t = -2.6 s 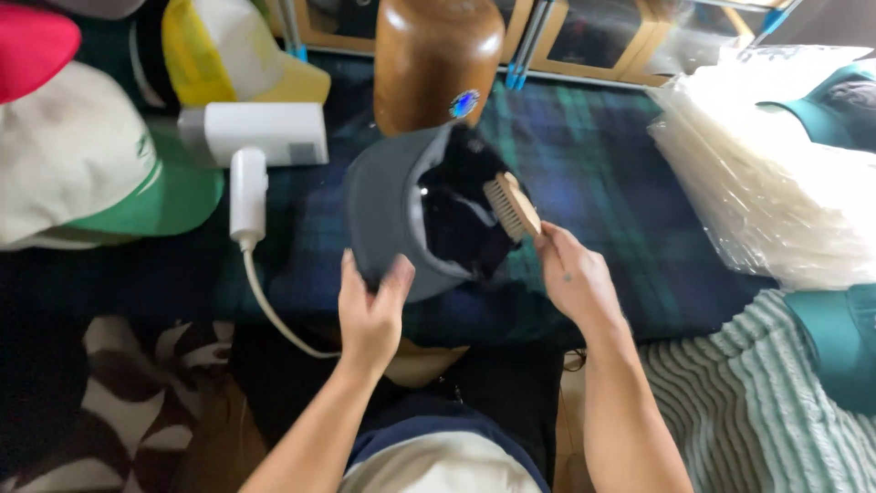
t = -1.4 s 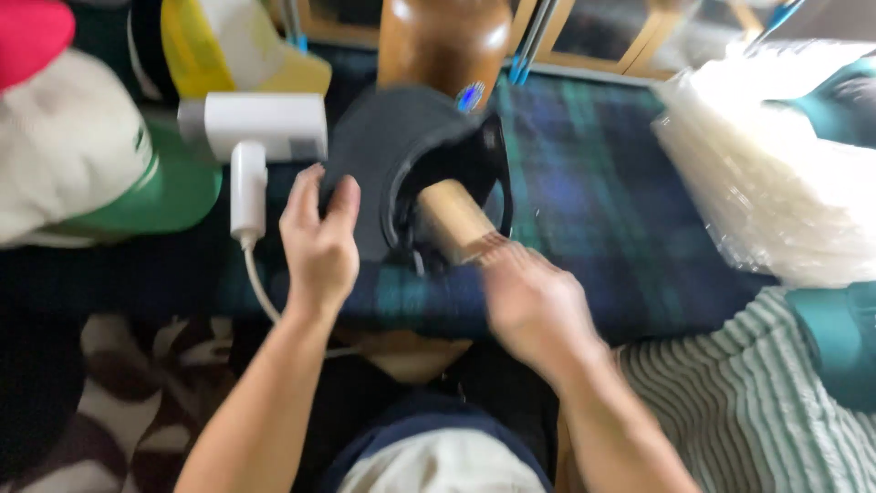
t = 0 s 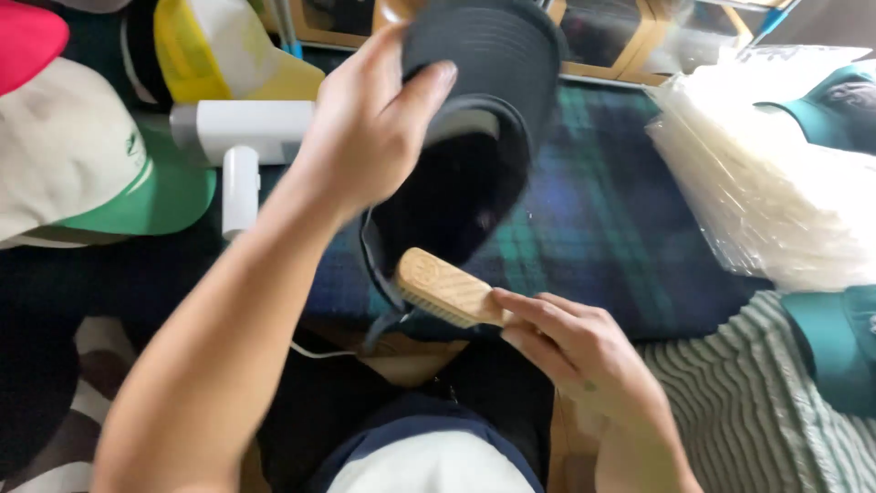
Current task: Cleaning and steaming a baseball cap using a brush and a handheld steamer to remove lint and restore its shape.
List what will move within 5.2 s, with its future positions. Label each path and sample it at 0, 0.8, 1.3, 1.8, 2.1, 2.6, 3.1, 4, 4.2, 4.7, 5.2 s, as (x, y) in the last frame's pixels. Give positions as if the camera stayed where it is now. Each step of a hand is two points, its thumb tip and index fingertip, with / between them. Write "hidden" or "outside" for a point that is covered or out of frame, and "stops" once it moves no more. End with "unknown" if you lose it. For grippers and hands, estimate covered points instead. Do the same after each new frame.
black baseball cap with orange lettering: (458, 151) (492, 203) (440, 183) (432, 226) (432, 230) (401, 214) (439, 147) (435, 239) (433, 222) (448, 45) (441, 92)
wooden bristle brush: (449, 290) (473, 233) (476, 272) (525, 116) (525, 130) (555, 213) (556, 191) stops
left hand: (443, 66)/(448, 37) (503, 146)/(502, 124) (391, 121)/(390, 110) (354, 209)/(368, 188) (350, 207)/(355, 187) (305, 203)/(304, 185) (367, 163)/(353, 145) (396, 147)/(380, 167) (407, 138)/(399, 129) outside (393, 26)/(401, 32)
right hand: (511, 334)/(498, 301) (488, 252)/(483, 252) (518, 316)/(511, 290) (534, 166)/(544, 140) (537, 178)/(543, 152) (565, 237)/(572, 228) (561, 203)/(511, 189) (496, 182)/(487, 165) (506, 171)/(506, 130) outside (489, 67)/(488, 70)

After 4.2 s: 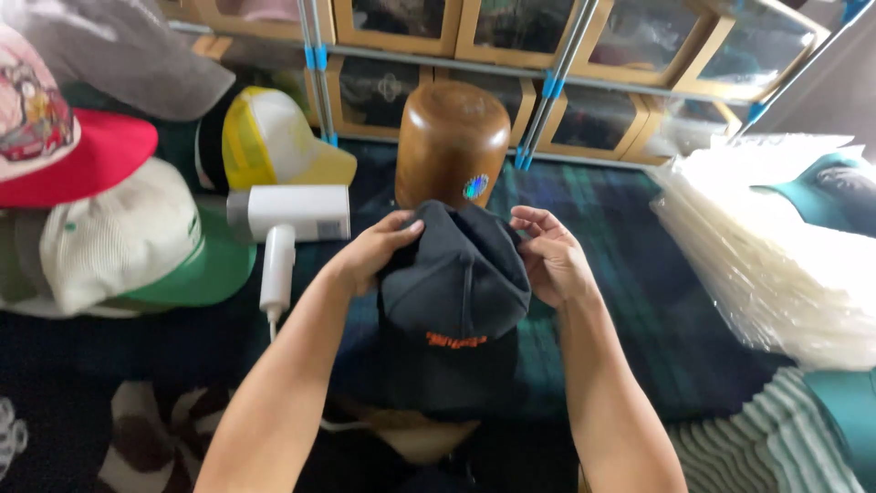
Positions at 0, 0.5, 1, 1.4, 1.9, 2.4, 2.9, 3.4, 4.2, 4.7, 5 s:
black baseball cap with orange lettering: (452, 294) (467, 137) (459, 172) (459, 151) (457, 156) (454, 152) (454, 169) (474, 214) (463, 279) stops
left hand: (430, 221)/(423, 211) (431, 67)/(422, 47) (419, 124)/(425, 127) (399, 127)/(387, 127) (411, 181)/(402, 162) (436, 67)/(445, 74) (401, 104)/(409, 117) (392, 143)/(394, 136) (397, 188)/(419, 184) (379, 215)/(398, 213) (364, 259)/(363, 242)
right hand: (520, 250)/(518, 213) (535, 100)/(523, 84) (502, 154)/(501, 156) (529, 106)/(514, 108) (499, 137)/(515, 114) (497, 90)/(488, 81) (508, 139)/(504, 136) (548, 200)/(561, 177) (560, 203)/(524, 187) (530, 240)/(528, 217) (569, 242)/(551, 235)

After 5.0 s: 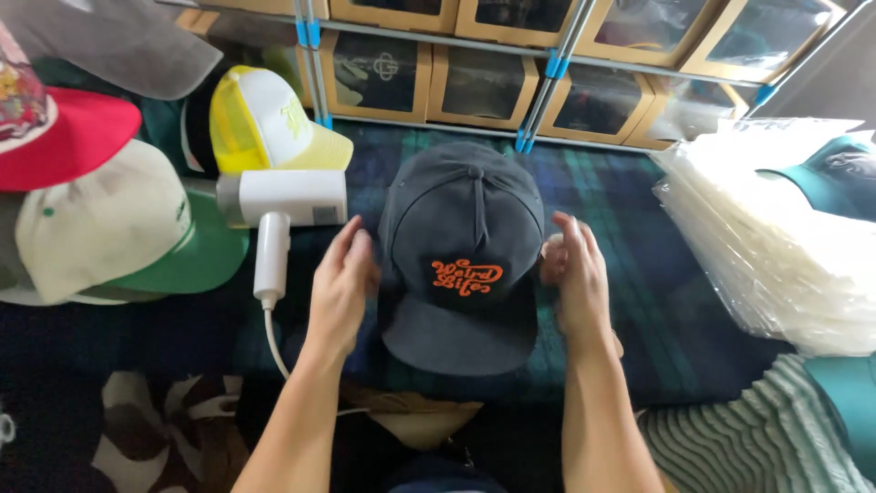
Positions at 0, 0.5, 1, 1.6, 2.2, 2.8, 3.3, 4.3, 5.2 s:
wooden bristle brush: (608, 329) (608, 329) (608, 329) (608, 329) (616, 200) (572, 130) (541, 170) (592, 230) (578, 246)
left hand: (362, 239)/(360, 221) (387, 219)/(368, 173) (398, 166)/(430, 191) (412, 167)/(415, 138) (416, 180)/(386, 129) (483, 206)/(428, 123) (434, 173)/(423, 137) (444, 157)/(469, 144) (450, 155)/(469, 143)
right hand: (573, 221)/(555, 215) (559, 231)/(563, 199) (546, 169)/(499, 179) (562, 268)/(583, 240) (613, 278)/(618, 239) (582, 176)/(582, 158) (555, 201)/(533, 203) (573, 294)/(576, 258) (559, 303)/(563, 264)

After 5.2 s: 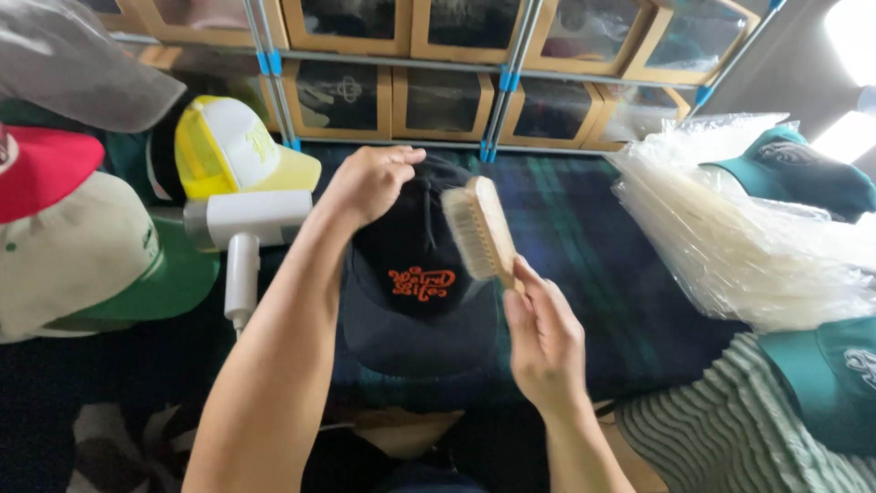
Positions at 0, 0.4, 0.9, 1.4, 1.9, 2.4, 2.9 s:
wooden bristle brush: (485, 236) (503, 229) (479, 170) (492, 178) (521, 252) (501, 232) (401, 60)
left hand: (405, 169)/(424, 157) (408, 169)/(423, 160) (407, 166)/(422, 161) (402, 165)/(420, 158) (399, 162)/(418, 145) (406, 172)/(421, 152) (437, 131)/(442, 97)
right hand: (513, 299)/(515, 263) (529, 282)/(524, 260) (504, 191)/(496, 198) (520, 182)/(514, 184) (543, 288)/(531, 273) (505, 234)/(500, 233) (430, 194)/(449, 127)

